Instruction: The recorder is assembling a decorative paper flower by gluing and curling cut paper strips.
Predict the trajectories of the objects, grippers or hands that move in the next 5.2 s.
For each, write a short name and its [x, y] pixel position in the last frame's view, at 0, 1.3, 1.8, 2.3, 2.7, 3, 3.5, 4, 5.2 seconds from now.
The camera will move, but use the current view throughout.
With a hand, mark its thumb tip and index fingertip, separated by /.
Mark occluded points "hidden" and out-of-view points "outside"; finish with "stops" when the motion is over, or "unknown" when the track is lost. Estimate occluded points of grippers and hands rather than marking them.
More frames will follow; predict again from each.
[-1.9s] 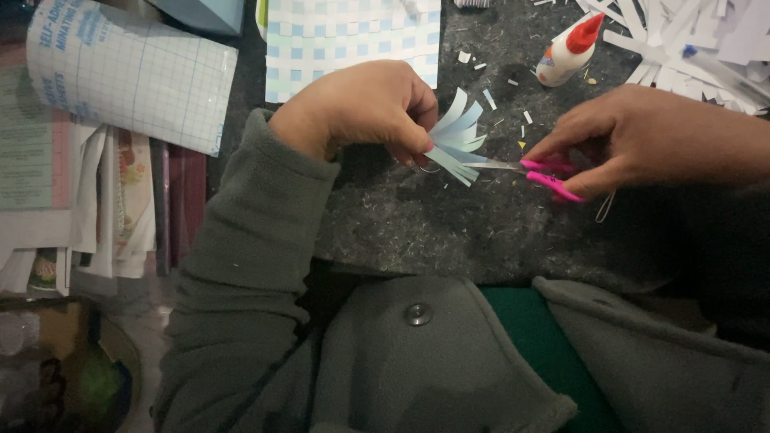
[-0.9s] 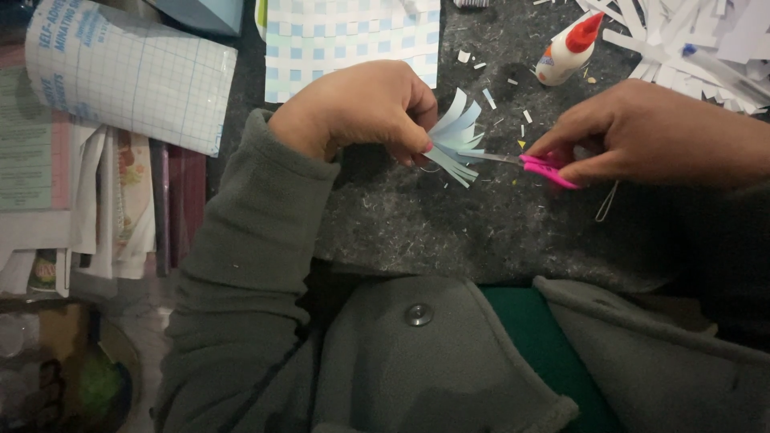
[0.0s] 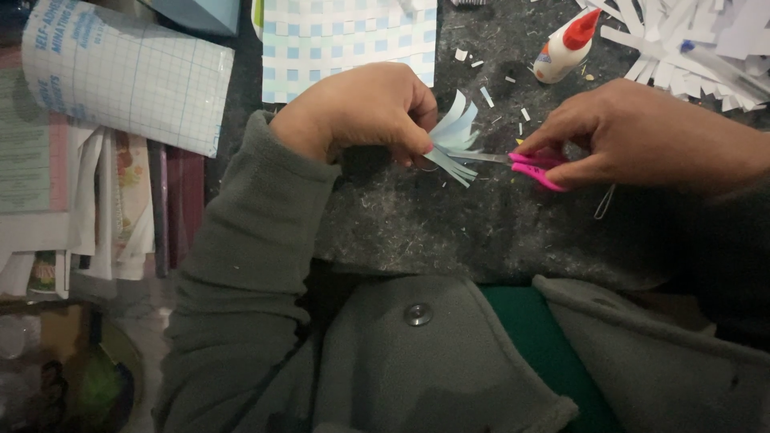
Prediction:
blue and green fringed paper flower: [452, 141] [452, 147] [456, 149] [458, 149] [460, 150] [460, 150] stops
small pink-handled scissors: [515, 161] [540, 164] [534, 168] [533, 167] [535, 166] [533, 165] stops
right hand: [551, 185]/[528, 156] [579, 191]/[546, 162] [569, 199]/[539, 168] [568, 196]/[541, 164] [571, 190]/[541, 164] [573, 187]/[547, 168] [559, 193]/[538, 165] [562, 192]/[539, 172] [569, 181]/[542, 165]

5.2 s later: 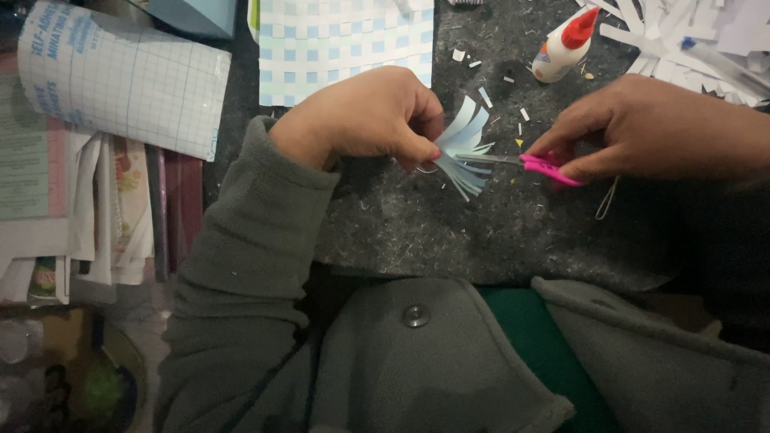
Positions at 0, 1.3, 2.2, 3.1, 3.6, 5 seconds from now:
blue and green fringed paper flower: [462, 149] [472, 119] [530, 190] [534, 172] [508, 157] [467, 83]
small pink-handled scissors: [527, 162] [565, 147] [557, 110] [554, 97] [538, 97] [541, 146]
left hand: [434, 153]/[436, 151] [438, 130]/[440, 129] [504, 167]/[535, 140] [474, 122]/[482, 118] [493, 132]/[501, 132] [439, 67]/[439, 77]
right hand: [567, 176]/[540, 161] [614, 176]/[574, 146] [567, 164]/[550, 88] [559, 152]/[555, 77] [544, 144]/[547, 72] [563, 194]/[542, 148]

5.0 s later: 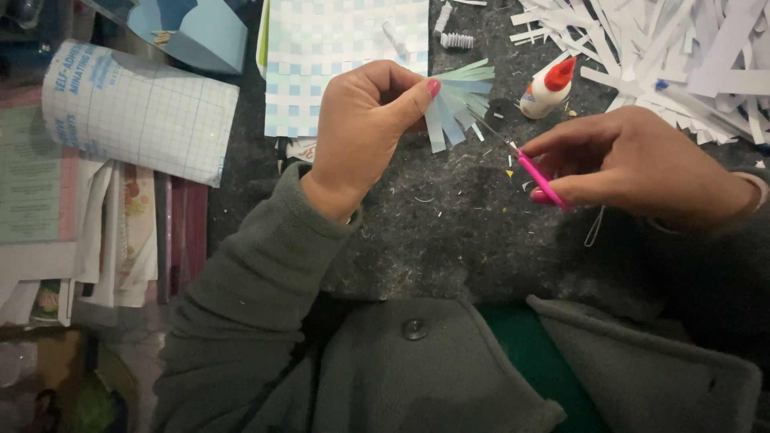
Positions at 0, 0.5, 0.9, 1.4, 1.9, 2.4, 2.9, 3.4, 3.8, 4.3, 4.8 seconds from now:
right hand: [545, 201]/[525, 161] [543, 199]/[527, 160] [546, 198]/[525, 159] [530, 192]/[519, 156] [531, 190]/[516, 155] [534, 187]/[518, 152] [534, 184]/[521, 153] [532, 189]/[519, 155] [539, 179]/[518, 147] [536, 203]/[521, 155] [539, 199]/[520, 152]

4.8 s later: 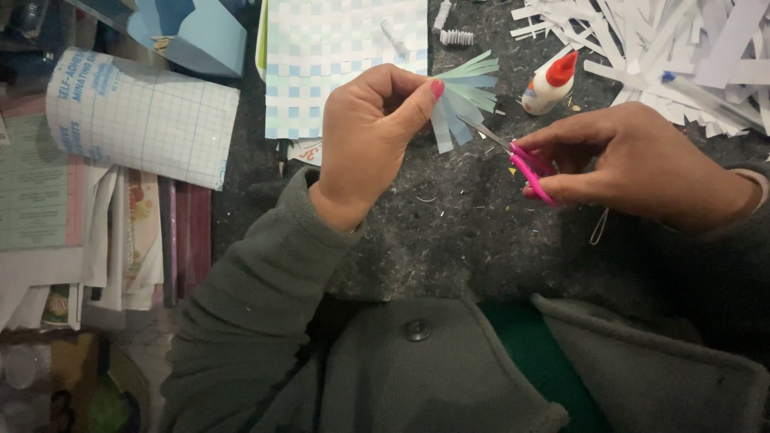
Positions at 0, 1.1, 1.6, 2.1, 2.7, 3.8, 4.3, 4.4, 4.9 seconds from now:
blue and green fringed paper flower: [461, 99] [457, 95] [458, 100] [465, 106] [454, 91] [456, 88] [454, 85] stops
small pink-handled scissors: [516, 155] [517, 149] [516, 149] [516, 150] [531, 156] [501, 163] [501, 158] stops
left hand: [434, 90]/[437, 93] [430, 85]/[432, 91] [426, 84]/[434, 91] [434, 90]/[437, 98] [421, 78]/[427, 85] [427, 85]/[432, 86] [422, 79]/[428, 84] [420, 79]/[428, 83] [415, 73]/[423, 78]
right hand: [540, 199]/[520, 152] [534, 188]/[521, 152] [534, 184]/[520, 156] [535, 184]/[521, 156] [548, 202]/[537, 160] [511, 199]/[493, 167] [514, 192]/[495, 160] [518, 191]/[496, 159] [519, 185]/[499, 157]

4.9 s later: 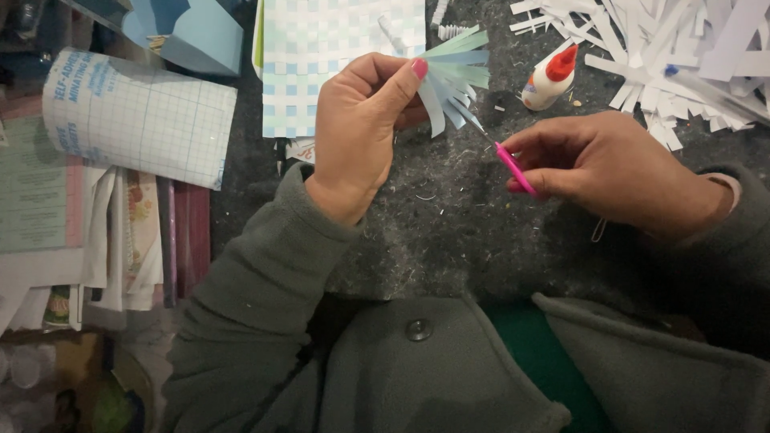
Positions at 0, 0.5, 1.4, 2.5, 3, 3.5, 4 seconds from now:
small pink-handled scissors: [500, 150] [499, 149] [509, 167] [498, 160] [501, 159] [500, 155] [498, 153]
left hand: [414, 69]/[422, 74] [423, 75]/[431, 81] [420, 77]/[426, 79] [430, 83]/[435, 83] [422, 79]/[427, 80] stops
right hand: [520, 182]/[500, 153] [520, 186]/[497, 155] [528, 208]/[510, 172] [511, 195]/[497, 169] [512, 193]/[495, 164] [516, 189]/[498, 162] [514, 186]/[496, 156]

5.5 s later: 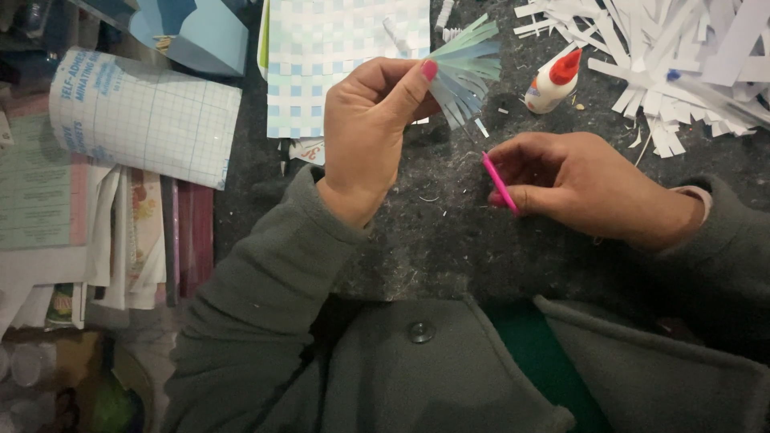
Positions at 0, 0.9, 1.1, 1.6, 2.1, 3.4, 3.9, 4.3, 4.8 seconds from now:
right hand: [505, 199]/[484, 167] [509, 187]/[489, 164] [505, 192]/[486, 165] [511, 185]/[490, 160] [517, 213]/[494, 175] [498, 199]/[483, 166] [502, 196]/[483, 167] stops

